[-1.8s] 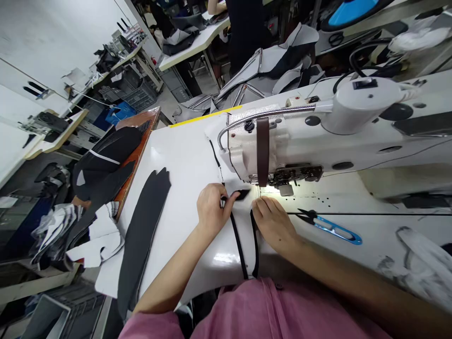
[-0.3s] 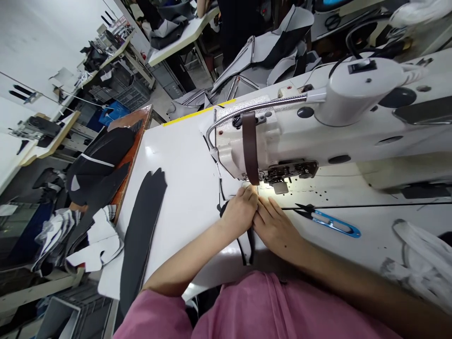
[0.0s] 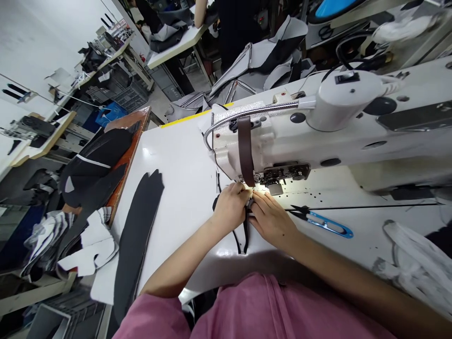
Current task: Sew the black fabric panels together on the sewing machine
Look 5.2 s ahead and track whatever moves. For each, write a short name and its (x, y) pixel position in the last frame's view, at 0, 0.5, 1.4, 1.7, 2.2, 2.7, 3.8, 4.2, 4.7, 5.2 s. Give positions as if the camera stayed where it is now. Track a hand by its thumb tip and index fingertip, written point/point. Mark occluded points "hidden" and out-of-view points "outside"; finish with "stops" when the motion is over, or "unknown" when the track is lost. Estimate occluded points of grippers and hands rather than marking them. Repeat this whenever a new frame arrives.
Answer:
grey-backed black fabric panel: (229, 181) (229, 176) (224, 162) (222, 161) (195, 176) (199, 171) (224, 141) (234, 103) (234, 102) hidden
small black fabric piece: (249, 203) (248, 201) (242, 200) (238, 204) (255, 204) (257, 200) hidden hidden hidden hidden
left hand: (241, 201)/(249, 200) (243, 203)/(253, 194) (236, 189)/(239, 189) (236, 189)/(242, 190) (245, 198)/(247, 196) (249, 201)/(249, 196) (238, 194)/(245, 192) (241, 191)/(243, 193) (234, 194)/(232, 200) unknown
right hand: (250, 216)/(249, 208) (253, 213)/(252, 211) (289, 191)/(286, 184) (247, 202)/(239, 200) (264, 204)/(255, 206) (264, 203)/(260, 206) (275, 198)/(274, 203) unknown

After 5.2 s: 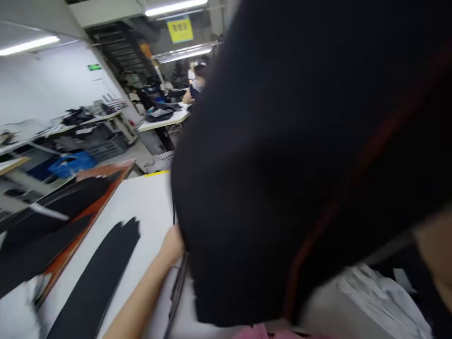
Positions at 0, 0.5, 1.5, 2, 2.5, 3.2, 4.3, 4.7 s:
black panel with orange piping: (339, 264) (137, 320) (177, 313) (201, 295) (204, 300) (204, 298) (209, 287) (207, 280)
long curved black fabric strip: (99, 278) (99, 278) (155, 265) (174, 251) (179, 250) (182, 245) (193, 244) (188, 249)

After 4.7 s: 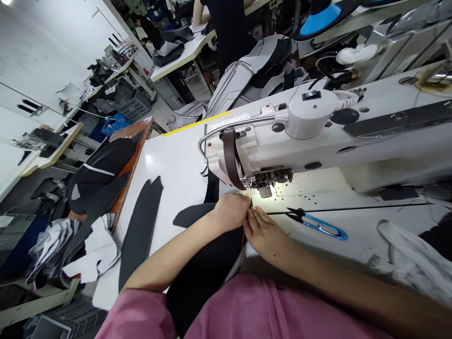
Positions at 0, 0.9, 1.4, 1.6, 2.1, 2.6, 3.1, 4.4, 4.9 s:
black panel with orange piping: (215, 252) (217, 219) (215, 194) (214, 192) (214, 185) (207, 178) (202, 176) (143, 181) (185, 209)
long curved black fabric strip: (201, 214) (226, 190) (230, 190) hidden hidden hidden hidden hidden hidden
small black fabric piece: hidden hidden hidden hidden hidden hidden hidden (79, 264) (155, 237)
left hand: (245, 207)/(244, 205) (243, 212)/(246, 206) (239, 210)/(245, 203) (242, 204)/(245, 203) (238, 195)/(243, 196) (238, 190)/(240, 191) (234, 185)/(236, 187) (82, 271)/(81, 261) (153, 213)/(158, 206)
right hand: (251, 231)/(245, 219) (255, 232)/(246, 229) (237, 257)/(242, 222) (240, 251)/(244, 216) (249, 259)/(236, 226) (229, 245)/(225, 205) (223, 230)/(224, 199) (166, 180)/(158, 175) (207, 220)/(205, 227)

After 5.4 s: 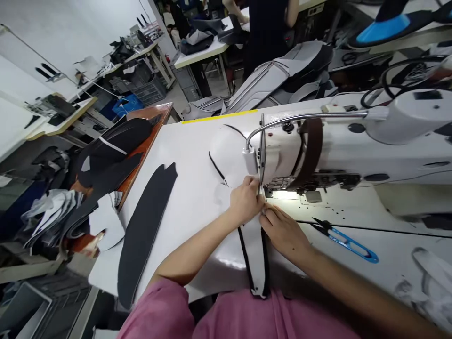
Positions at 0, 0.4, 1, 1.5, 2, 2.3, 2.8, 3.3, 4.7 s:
black panel with orange piping: (242, 202) (246, 188) (249, 194) (252, 195) (252, 198) (252, 198) (254, 191) (251, 183) (242, 163)
small black fabric piece: (247, 193) (251, 193) (253, 198) (257, 206) (264, 209) (263, 209) (269, 203) (270, 209) (263, 207)
left hand: (259, 193)/(257, 185) (263, 188)/(263, 184) (256, 196)/(260, 184) (256, 216)/(267, 202) (267, 222)/(276, 212) (271, 224)/(277, 218) (270, 215)/(275, 209) (264, 204)/(269, 205) (259, 197)/(264, 197)
right hand: (269, 220)/(262, 222) (276, 215)/(267, 214) (275, 218)/(267, 217) (268, 241)/(264, 222) (274, 242)/(266, 226) (277, 242)/(267, 226) (278, 229)/(267, 214) (269, 222)/(267, 213) (275, 210)/(263, 209)

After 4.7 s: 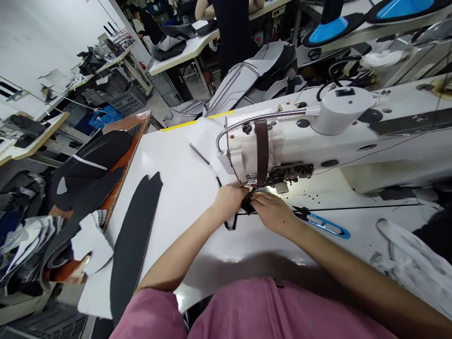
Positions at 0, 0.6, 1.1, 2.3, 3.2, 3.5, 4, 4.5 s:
black panel with orange piping: (222, 165) (200, 169) (215, 156) (237, 112) (36, 191) outside hidden hidden
small black fabric piece: (247, 203) (258, 200) hidden hidden hidden hidden hidden hidden
black panel with orange piping: hidden hidden hidden hidden (145, 227) (184, 247) (182, 246) (207, 266)
long curved black fabric strip: (136, 240) (136, 240) (136, 240) (136, 240) (136, 240) (136, 240) (123, 229) (175, 232)
left hand: (242, 194)/(247, 194) (251, 203)/(252, 197) (250, 199)/(252, 198) (249, 191)/(250, 187) outside (42, 325)/(16, 314) (151, 196)/(140, 190) (220, 211)/(230, 200)
right hand: (258, 205)/(248, 206) (268, 203)/(260, 206) (260, 210)/(253, 210) unknown

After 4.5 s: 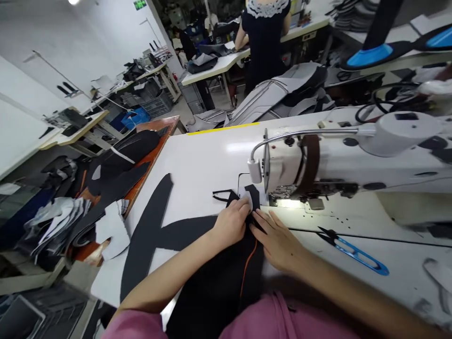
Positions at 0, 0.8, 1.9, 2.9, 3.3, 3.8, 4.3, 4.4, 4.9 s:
black panel with orange piping: (222, 273) (238, 273) (240, 276) (241, 268) (236, 267) (239, 248) (246, 226) (246, 216) (243, 197)
long curved black fabric strip: (194, 232) (216, 220) (220, 217) (232, 208) (232, 210) (244, 208) (258, 196) (259, 196) hidden
left hand: (240, 218)/(251, 209) (264, 221)/(278, 215) (270, 222)/(274, 214) (278, 214)/(271, 213) (275, 217)/(272, 214) (272, 216)/(272, 209) (275, 218)/(274, 213) (274, 221)/(274, 213) (270, 214)/(273, 212)
right hand: (263, 239)/(249, 224) (282, 253)/(266, 234) (280, 251)/(269, 229) (275, 240)/(268, 230) (278, 241)/(271, 230) (278, 242)/(271, 231) (283, 246)/(276, 248) (283, 247)/(277, 249) (265, 253)/(273, 226)

